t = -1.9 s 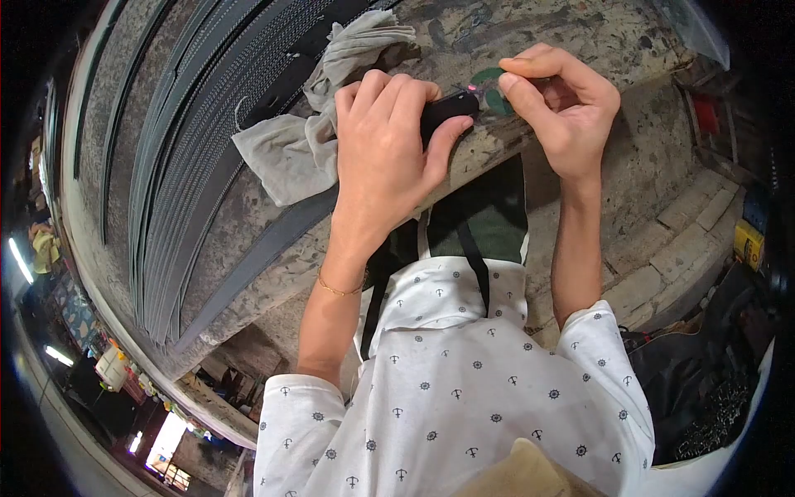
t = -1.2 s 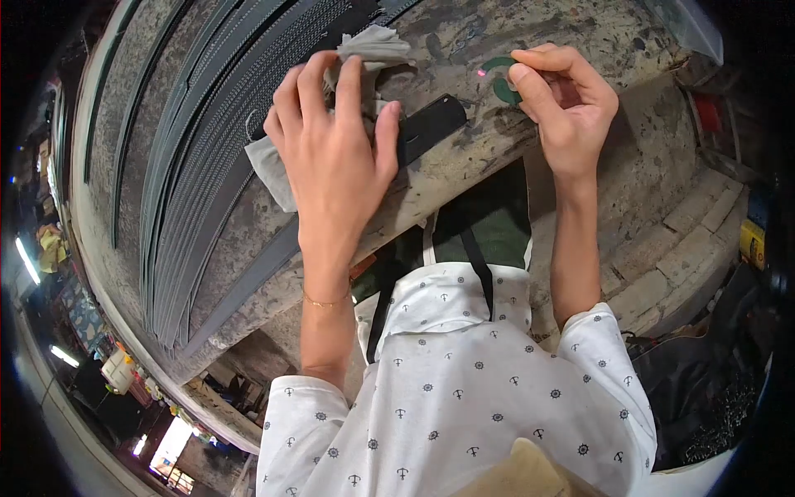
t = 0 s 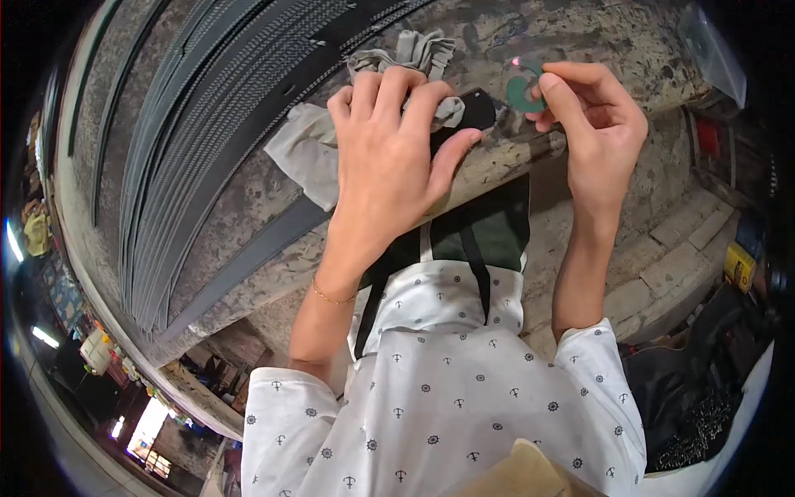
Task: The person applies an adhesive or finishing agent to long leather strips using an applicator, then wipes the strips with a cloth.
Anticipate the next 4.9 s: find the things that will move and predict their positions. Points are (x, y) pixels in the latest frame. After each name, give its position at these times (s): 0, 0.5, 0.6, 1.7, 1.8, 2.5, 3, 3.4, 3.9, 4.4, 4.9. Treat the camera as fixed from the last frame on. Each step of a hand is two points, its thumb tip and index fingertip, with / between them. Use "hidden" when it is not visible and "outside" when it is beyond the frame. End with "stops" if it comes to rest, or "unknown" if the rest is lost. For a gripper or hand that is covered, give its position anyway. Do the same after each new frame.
grey cloth rag: (338, 127) (344, 124) (344, 124) (343, 125) (342, 126) (342, 126) (364, 117) (352, 112) (356, 113) (352, 116) (367, 104)
green incense coil with glowing tip: (524, 89) (514, 137) (514, 138) (508, 132) (507, 132) (516, 124) (583, 85) (610, 86) (599, 82) (585, 77) (511, 88)
left hand: (469, 132)/(445, 92) (464, 138)/(442, 110) (461, 138)/(443, 110) (466, 135)/(441, 106) (467, 136)/(442, 106) (464, 135)/(443, 98) (466, 94)/(491, 68) (440, 86)/(440, 71) (453, 103)/(492, 77) (452, 107)/(493, 76) (426, 103)/(428, 56)
right hand: (543, 79)/(541, 69) (530, 125)/(535, 114) (528, 126)/(532, 116) (522, 118)/(525, 110) (522, 118)/(525, 110) (533, 111)/(535, 99) (605, 85)/(602, 71) (636, 96)/(631, 77) (627, 94)/(622, 71) (612, 83)/(606, 59) (525, 73)/(522, 64)

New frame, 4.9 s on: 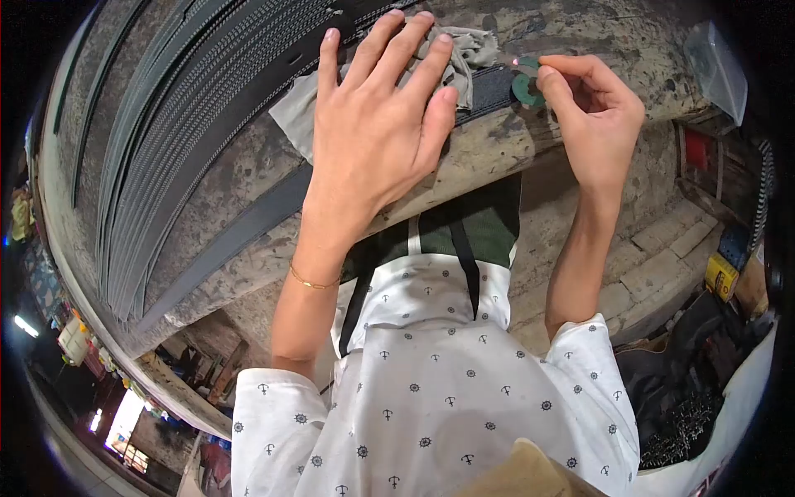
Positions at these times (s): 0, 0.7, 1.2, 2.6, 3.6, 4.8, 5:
grey cloth rag: (379, 81) (376, 83) (378, 82) (595, 230) (422, 50) (687, 144) outside
green incense coil with glowing tip: (527, 82) (520, 83) (522, 82) (703, 157) (683, 127) (647, 197) (633, 212)
long dark leather strip: (283, 199) (283, 199) (284, 198) (280, 311) stops
left hand: (442, 86)/(450, 39) (442, 87)/(442, 40) (443, 85)/(444, 39) (640, 220)/(673, 193) (439, 97)/(443, 51) (670, 122)/(682, 113) outside
right hand: (542, 68)/(539, 59) (537, 68)/(533, 59) (538, 67)/(533, 58) (703, 162)/(708, 153) (688, 138)/(690, 129) (647, 202)/(644, 209) (636, 216)/(634, 221)

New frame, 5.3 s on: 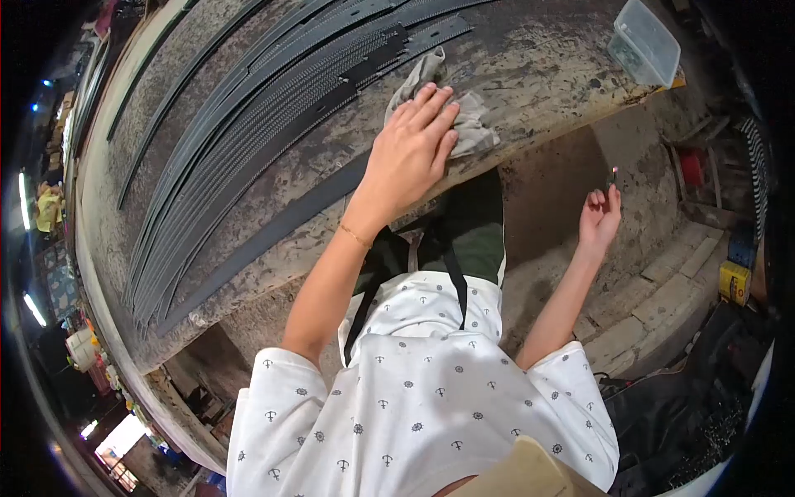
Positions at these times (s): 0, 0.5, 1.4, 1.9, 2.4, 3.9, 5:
grey cloth rag: (450, 112) (364, 111) (363, 115) (363, 115) (363, 115) (404, 136) (397, 134)
green incense coil with glowing tip: (612, 179) (595, 152) (474, 114) (466, 123) (463, 125) (480, 128) (475, 128)
long dark leather strip: (304, 209) (309, 205) (348, 170) (352, 167) (349, 169) (294, 216) (296, 212)
left hand: (452, 131)/(451, 107) (438, 136)/(445, 119) (448, 133)/(445, 124) (446, 134)/(445, 124) (445, 134)/(443, 122) (382, 146)/(375, 135) (380, 143)/(374, 135)
right hand: (615, 190)/(614, 194) (605, 160)/(607, 150) (487, 106)/(487, 101) (478, 120)/(482, 114) (476, 123)/(480, 117) (489, 118)/(487, 111) (484, 120)/(481, 111)

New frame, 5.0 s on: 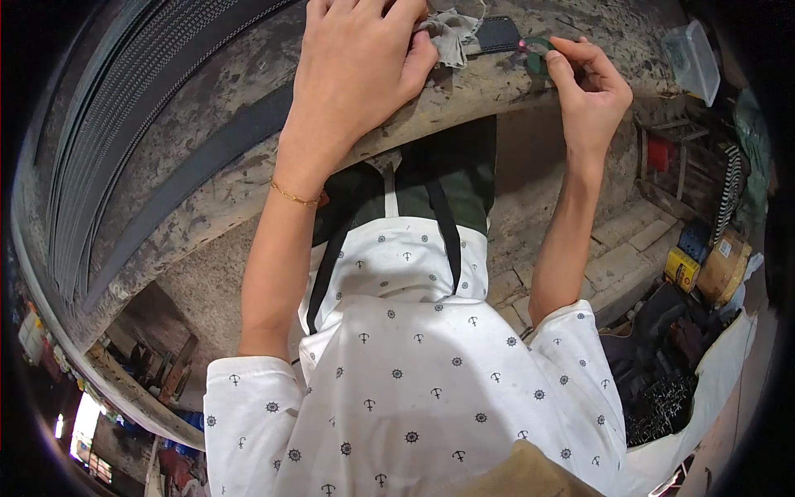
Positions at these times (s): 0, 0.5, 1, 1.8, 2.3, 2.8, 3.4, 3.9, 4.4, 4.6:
grey cloth rag: (441, 27) (505, 29) outside (513, 16) (516, 15) (618, 49) outside stops
green incense coil with glowing tip: (537, 56) (617, 69) (630, 95) (626, 80) (641, 93) (665, 130) (645, 163) (635, 142) stops
long dark leather strip: (252, 124) (288, 102) (285, 105) (285, 105) (285, 105) (285, 105) (250, 129) (261, 121) stops
left hand: (422, 31)/(416, 17) (509, 61)/(528, 43) (481, 48)/(473, 37) (505, 61)/(503, 41) (506, 45)/outside (606, 81)/(612, 50) (515, 60)/(518, 7) (513, 65)/(519, 19) (509, 63)/(510, 21) (506, 62)/(515, 21)
right hand: (552, 52)/(551, 40) (630, 79)/(630, 60) (642, 109)/(643, 94) (623, 98)/(625, 84) (647, 96)/(646, 87) (669, 144)/(666, 137) (652, 176)/(650, 171) (647, 154)/(645, 148) stops

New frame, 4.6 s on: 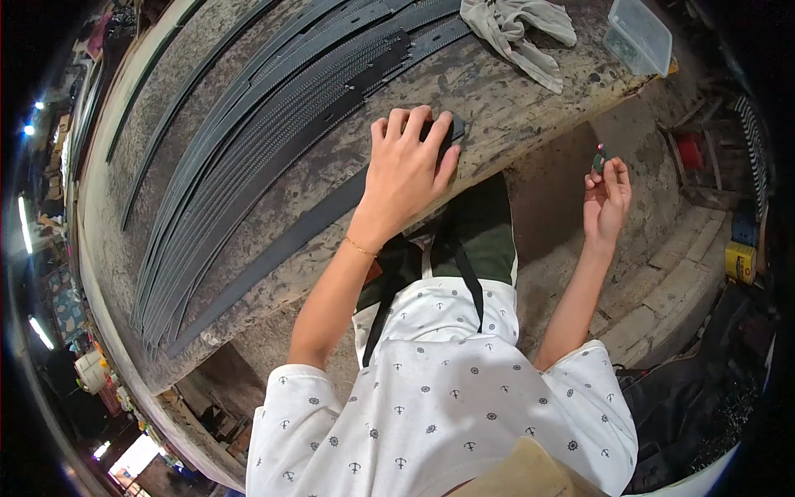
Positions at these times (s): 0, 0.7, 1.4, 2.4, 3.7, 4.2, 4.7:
green incense coil with glowing tip: (600, 160) (602, 164) hidden (566, 125) (509, 84) stops
long dark leather strip: (316, 220) (304, 246) (312, 215) (311, 216) (314, 213) (299, 223) (291, 229)
left hand: (453, 149)/(447, 116) (436, 127)/(433, 120) (423, 131)/(445, 111) (445, 145)/(451, 125) (437, 147)/(457, 131) (417, 175)/(413, 146) (401, 173)/(405, 151)

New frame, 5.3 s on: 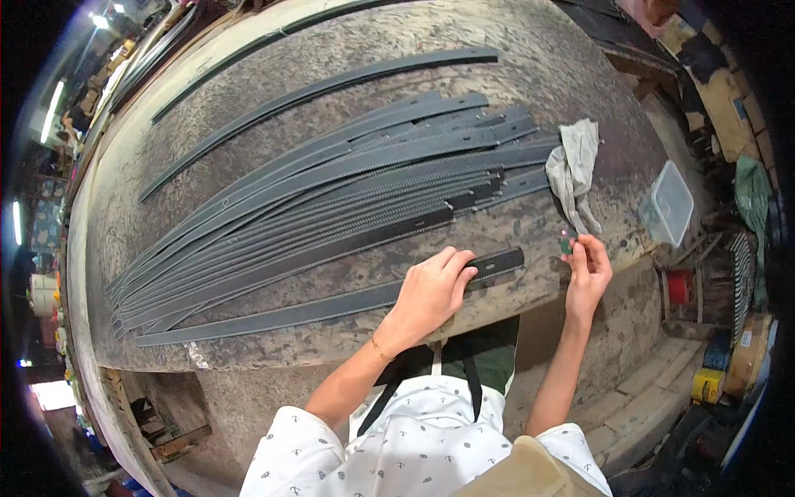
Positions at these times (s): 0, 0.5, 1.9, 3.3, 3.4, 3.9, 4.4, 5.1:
green incense coil with glowing tip: (568, 242) (579, 243) (591, 256) (643, 259) (637, 263) (685, 243) (684, 238) (691, 228)
long dark leather strip: (338, 306) (314, 306) (304, 304) (322, 301) (312, 306) (324, 308) stops
left hand: (472, 274)/(470, 257) (486, 262)/(467, 260) (481, 245)/(471, 235) (487, 246)/(463, 247) (486, 247)/(461, 248) stops
right hand: (580, 242)/(577, 234) (591, 238)/(591, 233) (598, 246)/(612, 250) (651, 260)/(647, 260) (642, 255)/(638, 260) (690, 240)/(689, 240) (679, 223)/(679, 220) (678, 232)/(684, 222)

